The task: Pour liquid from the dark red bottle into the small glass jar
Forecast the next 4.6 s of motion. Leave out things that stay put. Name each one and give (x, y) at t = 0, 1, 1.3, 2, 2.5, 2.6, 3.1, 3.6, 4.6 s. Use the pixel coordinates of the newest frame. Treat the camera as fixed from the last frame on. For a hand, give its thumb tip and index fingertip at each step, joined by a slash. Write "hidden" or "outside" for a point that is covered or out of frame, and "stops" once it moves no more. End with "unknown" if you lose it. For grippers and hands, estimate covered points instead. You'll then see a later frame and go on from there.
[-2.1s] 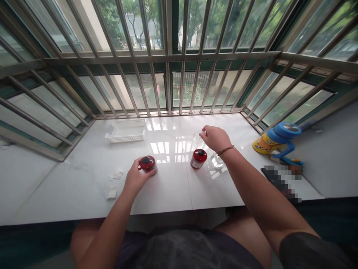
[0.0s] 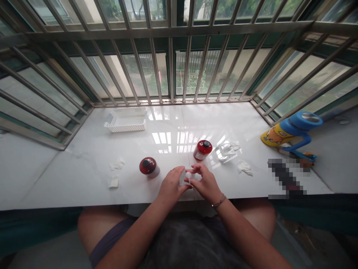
left hand: (188, 186)/(186, 169) (190, 188)/(186, 171) (188, 192)/(189, 169) (188, 191)/(188, 172) (189, 191)/(188, 174) (190, 192)/(189, 177) (189, 191)/(187, 177) stops
right hand: (187, 179)/(192, 169) (186, 179)/(192, 175) (187, 183)/(198, 178) (201, 172)/(208, 169) (197, 182)/(196, 176) (197, 183)/(196, 176) stops

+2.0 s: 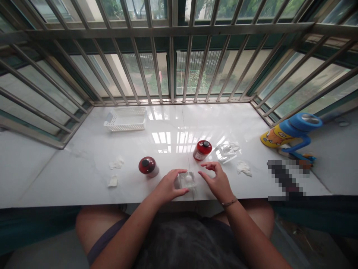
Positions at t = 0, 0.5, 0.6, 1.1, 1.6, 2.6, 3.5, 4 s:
left hand: (187, 191)/(187, 172) (188, 191)/(187, 173) (188, 191)/(188, 177) (188, 190)/(186, 177) (188, 191)/(187, 177) (189, 190)/(185, 179) (188, 191)/(182, 181) (189, 191)/(178, 181)
right hand: (200, 172)/(207, 169) (196, 182)/(195, 175) (195, 183)/(195, 176) (197, 183)/(196, 174) (197, 185)/(195, 174) (195, 185)/(194, 173) (195, 185)/(194, 173) (189, 180)/(196, 170)

